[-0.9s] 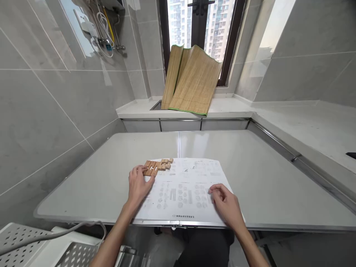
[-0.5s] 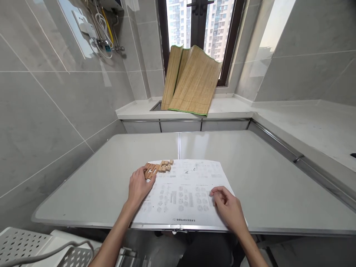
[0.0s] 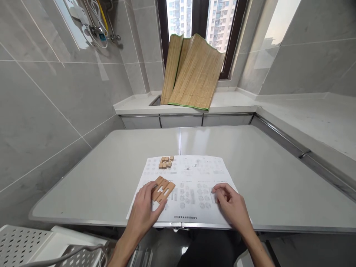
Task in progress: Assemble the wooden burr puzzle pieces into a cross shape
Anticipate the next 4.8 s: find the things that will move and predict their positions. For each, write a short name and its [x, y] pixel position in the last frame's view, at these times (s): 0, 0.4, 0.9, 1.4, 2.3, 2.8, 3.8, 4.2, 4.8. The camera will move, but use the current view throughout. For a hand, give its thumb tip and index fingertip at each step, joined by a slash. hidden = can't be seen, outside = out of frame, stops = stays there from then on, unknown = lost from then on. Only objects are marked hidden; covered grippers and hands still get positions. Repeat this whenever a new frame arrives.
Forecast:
dark wooden notched slat: [156, 185] [168, 182] [165, 183] [167, 197] [169, 204] [170, 206] [169, 208] [169, 209] [172, 211]
dark wooden slotted slat: [166, 193] [180, 191] [180, 193] [180, 191] [182, 204] [183, 207] [180, 209] [180, 209] [170, 212]
dark wooden notched slat: [161, 189] [174, 190] stops
left hand: [163, 199]/[157, 184] [168, 184]/[165, 181] [161, 186]/[160, 195] [159, 195]/[159, 207] [161, 198]/[159, 211] [162, 200]/[164, 211] [163, 204]/[164, 214] [163, 203]/[163, 214] [166, 206]/[164, 217]
right hand: [217, 190]/[214, 192] [216, 190]/[213, 191] [176, 201]/[182, 182] [178, 204]/[182, 181] [180, 222]/[182, 187] [188, 225]/[182, 189] [187, 225]/[176, 193] [184, 224]/[176, 193] [176, 229]/[168, 195]

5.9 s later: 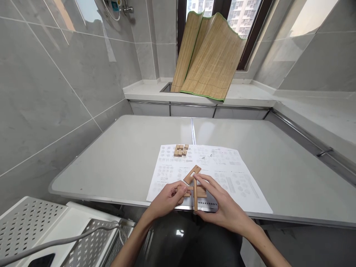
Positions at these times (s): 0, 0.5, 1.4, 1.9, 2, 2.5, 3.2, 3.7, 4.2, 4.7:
dark wooden notched slat: [194, 192] [194, 192] [178, 174] [179, 172] [179, 172] [178, 173] [178, 173] [176, 176] [183, 178] [184, 176]
dark wooden slotted slat: [195, 194] [196, 193] [179, 171] [180, 169] [180, 169] [179, 169] [179, 170] [175, 169] [182, 175] [181, 175]
dark wooden notched slat: [192, 175] [192, 175] [188, 180] [208, 168] [208, 168] [207, 168] [190, 170] [183, 172] [182, 175] [182, 176]
left hand: [190, 186]/[187, 197] [190, 186]/[187, 198] [178, 176]/[178, 180] [179, 175]/[183, 177] [179, 175]/[183, 177] [178, 174]/[181, 178] [175, 173]/[180, 180] [173, 173]/[175, 182] [180, 179]/[183, 188] [181, 186]/[177, 197]
right hand: [201, 209]/[193, 176] [202, 209]/[192, 176] [182, 183]/[189, 165] [206, 173]/[208, 159] [207, 172]/[208, 159] [207, 171]/[205, 162] [195, 174]/[191, 168] [189, 176]/[186, 171] [188, 179]/[187, 174] [188, 179]/[186, 176]

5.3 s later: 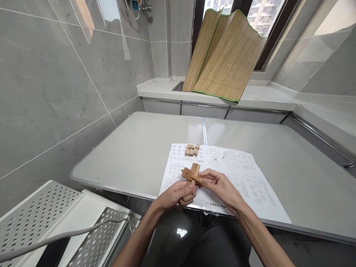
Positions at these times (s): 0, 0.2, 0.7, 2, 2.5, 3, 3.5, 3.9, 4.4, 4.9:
dark wooden notched slat: [194, 175] [195, 178] [196, 177] [253, 150] stops
dark wooden slotted slat: [191, 176] [193, 178] [194, 178] [254, 151] stops
dark wooden notched slat: [193, 177] [194, 180] [194, 178] [254, 150] stops
light wooden notched block: [187, 150] [187, 150] [187, 150] [187, 150] [187, 150] [190, 146] [194, 146] [213, 164] [224, 177] [216, 177]
light wooden notched block: [196, 150] [196, 150] [196, 150] [196, 150] [196, 150] [197, 147] [199, 147] [220, 164] [235, 182] [233, 181]
light wooden notched block: [192, 150] [192, 150] [192, 150] [192, 150] [192, 150] [194, 147] [197, 147] [218, 165] [232, 180] [231, 177]
left hand: [195, 186]/[188, 196] [196, 189]/[188, 199] [196, 187]/[189, 200] [197, 181]/[192, 192] [189, 167]/[187, 177] [201, 152]/[194, 140] [205, 151]/[201, 145] [228, 174]/[224, 162] [247, 204]/[242, 171] [231, 199]/[222, 172]
right hand: [199, 179]/[197, 177] [201, 182]/[200, 181] [202, 184]/[199, 181] [260, 159]/[265, 159] [253, 184]/[249, 186] [254, 182]/[247, 184] [257, 181]/[249, 183] [254, 180]/[248, 182] [254, 179]/[248, 183] [234, 190]/[237, 184]

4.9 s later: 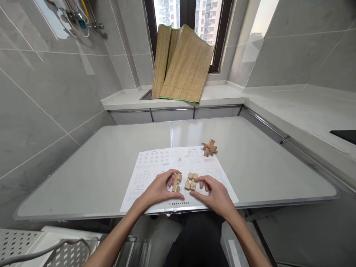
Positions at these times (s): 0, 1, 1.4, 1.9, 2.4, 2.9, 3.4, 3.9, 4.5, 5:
light wooden notched block: [177, 182] [176, 187] [177, 189] [178, 191] [179, 192] [179, 192] [179, 192] [174, 183] stops
light wooden notched block: [194, 182] [186, 185] [179, 187] [179, 188] [179, 188] [179, 187] [179, 187] [172, 179] stops
left hand: [186, 201]/[182, 176] [184, 201]/[178, 179] [185, 205]/[179, 181] [186, 207]/[180, 182] [185, 211]/[181, 184] [184, 208]/[180, 184] [184, 208]/[179, 184] [181, 192]/[173, 178] [180, 190]/[171, 175] [180, 192]/[171, 175]
right hand: [192, 191]/[195, 184] [186, 186]/[184, 182] [185, 189]/[182, 184] [184, 191]/[182, 186] [185, 189]/[183, 185] [186, 189]/[184, 186] [185, 188]/[184, 186] [190, 181]/[191, 175] [185, 185]/[189, 172] [187, 184]/[182, 180]

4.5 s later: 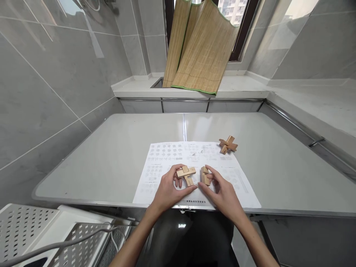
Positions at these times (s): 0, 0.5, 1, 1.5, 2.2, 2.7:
light wooden notched block: [187, 177] [188, 177] [190, 183] [191, 187] [193, 188] [204, 179]
light wooden notched block: [186, 172] [186, 172] [187, 178] [187, 182] [188, 186] [200, 177]
light wooden notched block: [205, 176] [200, 180] [194, 183] [190, 187] [197, 188] [205, 180]
left hand: [197, 186]/[186, 169] [197, 189]/[187, 169] [197, 196]/[190, 174] [199, 201]/[193, 179] [200, 207]/[195, 179] [200, 204]/[192, 166]
right hand: [201, 181]/[204, 168] [207, 181]/[200, 176] [200, 187]/[191, 178] [197, 191]/[185, 184] [201, 187]/[198, 184] [209, 180]/[209, 179]

